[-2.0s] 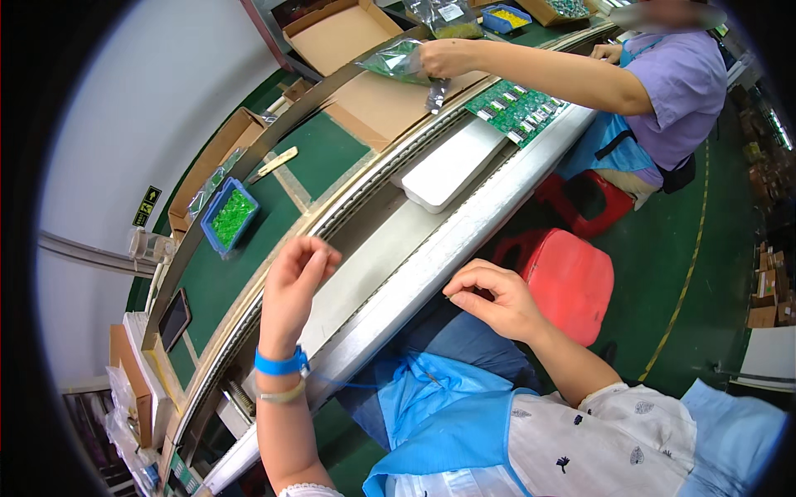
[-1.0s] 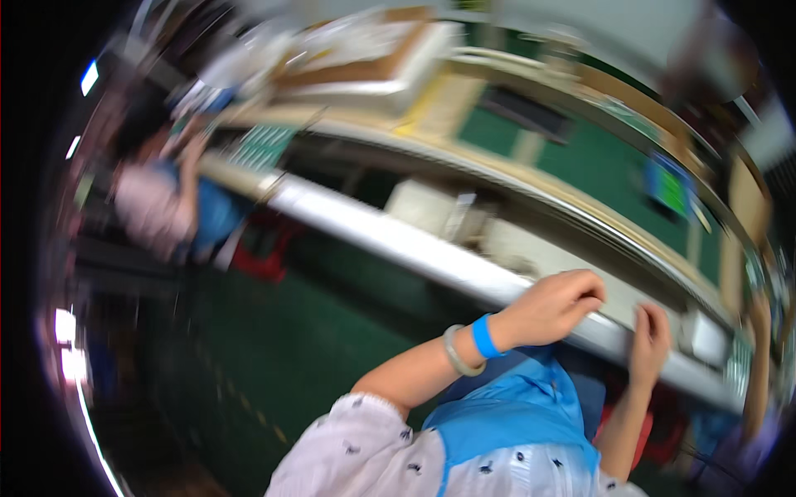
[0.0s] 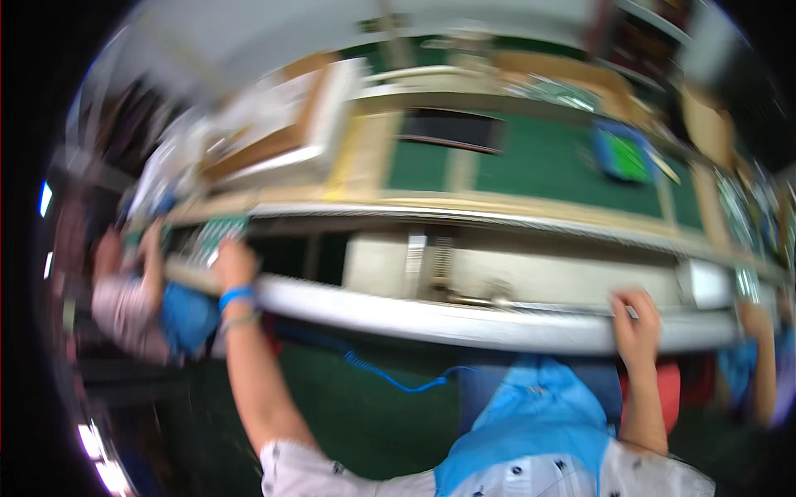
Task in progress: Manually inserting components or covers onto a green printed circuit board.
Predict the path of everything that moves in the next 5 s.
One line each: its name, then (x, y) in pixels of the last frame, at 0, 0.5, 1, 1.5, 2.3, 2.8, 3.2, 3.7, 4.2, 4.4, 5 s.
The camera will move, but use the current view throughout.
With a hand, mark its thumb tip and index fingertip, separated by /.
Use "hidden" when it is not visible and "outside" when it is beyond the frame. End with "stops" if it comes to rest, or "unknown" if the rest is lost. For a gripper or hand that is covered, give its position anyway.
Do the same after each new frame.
green circuit board panel with digit displays: (216, 241) (254, 233) (388, 251) (523, 267) (449, 227) (478, 235) (568, 262) (639, 284) stops
small green LED: hidden hidden hidden hidden hidden hidden hidden (677, 255) (649, 220) (642, 223) (648, 247)
left hand: (238, 246)/(235, 245) (261, 247)/(257, 245) (403, 273)/(403, 269) (546, 275)/(543, 273) (373, 228)/(370, 229) (407, 234)/(401, 234) (512, 258)/(505, 243) (601, 255)/(595, 248) (621, 225)/(618, 218) (620, 231)/(619, 224) (611, 232)/(610, 222)
right hand: (616, 301)/(617, 298) (604, 307)/(606, 304) (605, 310)/(607, 304) (640, 341)/(640, 335) (667, 339)/(665, 330) (673, 324)/(672, 316) (672, 326)/(672, 316) (688, 253)/(683, 242) (654, 220)/(645, 214) (643, 221)/(636, 217) (652, 250)/(653, 241)

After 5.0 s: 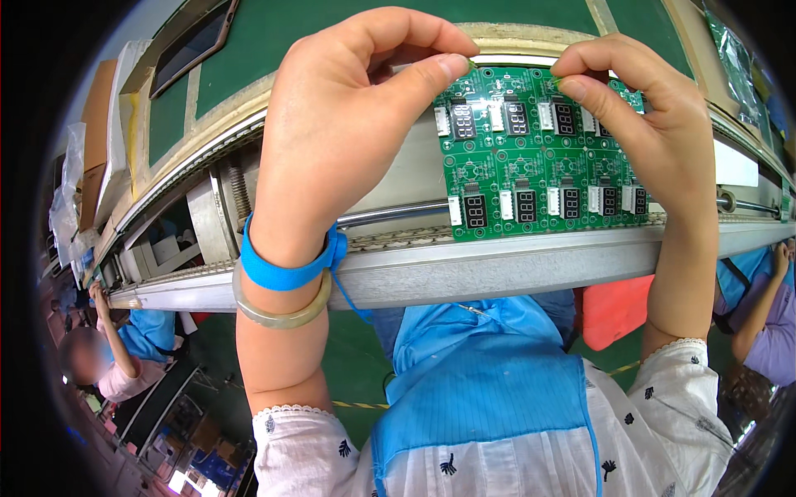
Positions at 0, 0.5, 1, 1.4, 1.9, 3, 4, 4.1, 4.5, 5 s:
small green LED: (556, 81) (547, 99) (546, 107) (544, 107) (540, 108) (530, 102) (532, 99) (532, 99) (533, 97) (537, 94)
left hand: (438, 64)/(441, 45) (453, 62)/(451, 54) (454, 47)/(453, 42) (454, 53)/(454, 50) (466, 57)/(465, 53) (461, 99)/(475, 68) (456, 114)/(495, 78) (457, 116)/(495, 79) (453, 113)/(495, 81) (462, 115)/(497, 78)
right hand: (569, 87)/(569, 70) (561, 101)/(558, 86) (554, 115)/(554, 99) (552, 109)/(551, 93) (554, 113)/(556, 98) (570, 110)/(565, 86) (582, 109)/(578, 101) (582, 109)/(577, 102) (585, 107)/(581, 95) (589, 105)/(586, 96)

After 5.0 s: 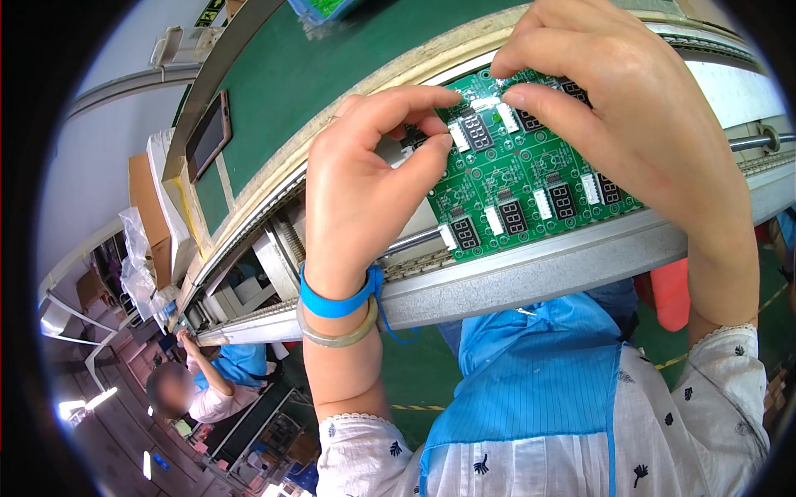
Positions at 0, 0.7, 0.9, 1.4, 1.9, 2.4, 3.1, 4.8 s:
small green LED: (501, 92) (503, 122) stops
small green LED: hidden hidden hidden hidden (507, 37) (519, 56) (519, 66) (538, 71)
small green LED: hidden hidden hidden hidden (578, 8) (581, 28) (594, 85) (599, 84)
left hand: (432, 144)/(449, 97) outside outside outside (495, 40)/(505, 18) (507, 64)/(507, 39) (503, 78)/(502, 61) (496, 85)/(493, 69)
right hand: (526, 96)/(531, 82) outside outside outside (592, 10)/(572, 0) (603, 31)/(581, 19) (618, 83)/(574, 50) (625, 85)/(565, 54)

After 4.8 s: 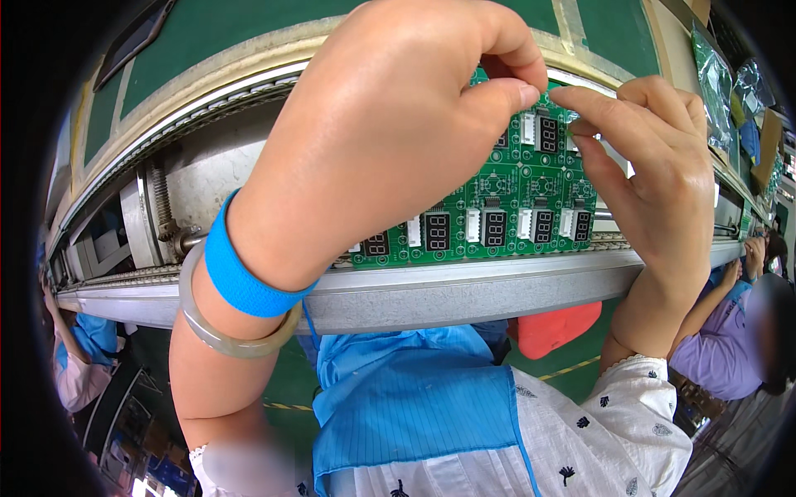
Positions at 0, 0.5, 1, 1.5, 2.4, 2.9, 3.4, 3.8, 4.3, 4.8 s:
small green LED: (541, 97) (528, 97) (531, 100) (525, 109) (520, 123) stops
left hand: (487, 89)/(490, 73) (486, 89)/(486, 72) (507, 95)/(507, 81) (490, 102)/(503, 91) (486, 117)/(495, 108) (485, 120)/(491, 108) (489, 87)/(494, 70) outside outside outside
right hand: (593, 142)/(563, 94) (584, 141)/(551, 90) (584, 139)/(555, 98) (602, 108)/(594, 72) (640, 115)/(640, 102) (627, 96)/(629, 80) (645, 108)/(644, 97) outside outside outside

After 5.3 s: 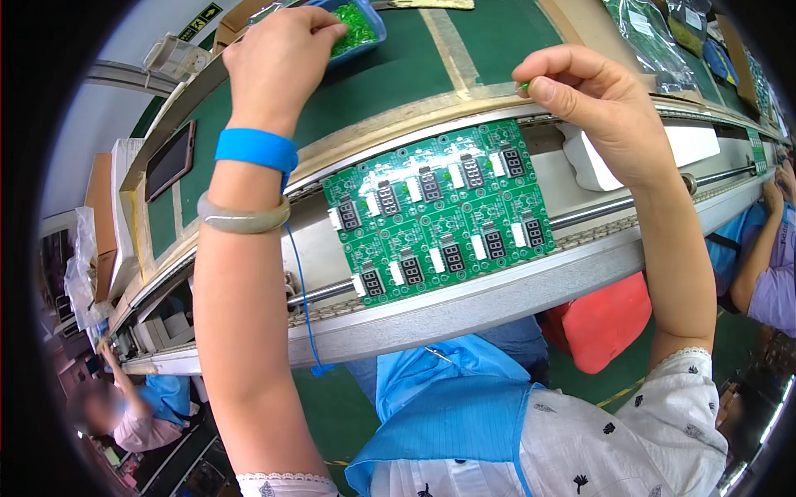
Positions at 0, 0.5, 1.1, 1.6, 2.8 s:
small green LED: (524, 87) (528, 134) (524, 148) (522, 149) (526, 154)
small green LED: hidden hidden (429, 152) (438, 160) (391, 122)
left hand: (327, 33)/(319, 29) (349, 46)/(363, 24) (413, 165)/(416, 128) (421, 171)/(421, 143) (378, 136)/(382, 109)
right hand: (537, 87)/(520, 73) (536, 133)/(520, 111) (535, 149)/(532, 139) (534, 149)/(534, 137) (529, 89)/(523, 75)

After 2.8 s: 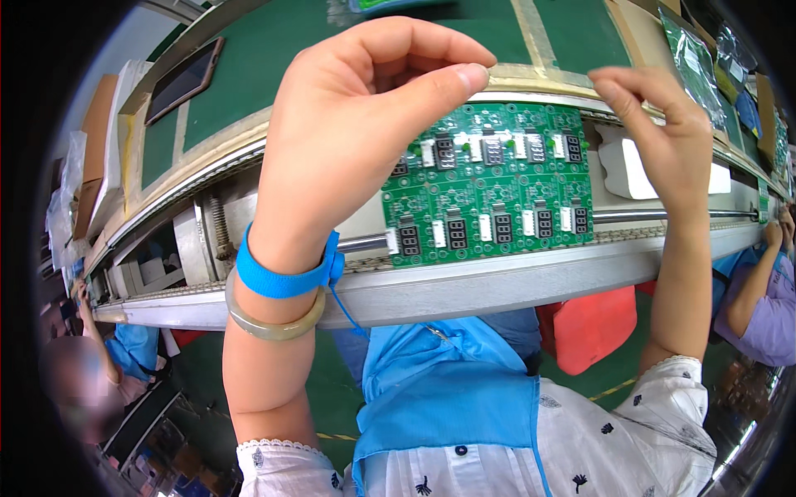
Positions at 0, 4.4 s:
small green LED: (488, 73) (413, 154)
left hand: (474, 82)/(476, 58) (376, 111)/(359, 109)
right hand: (603, 88)/(600, 74) (507, 53)/(494, 41)

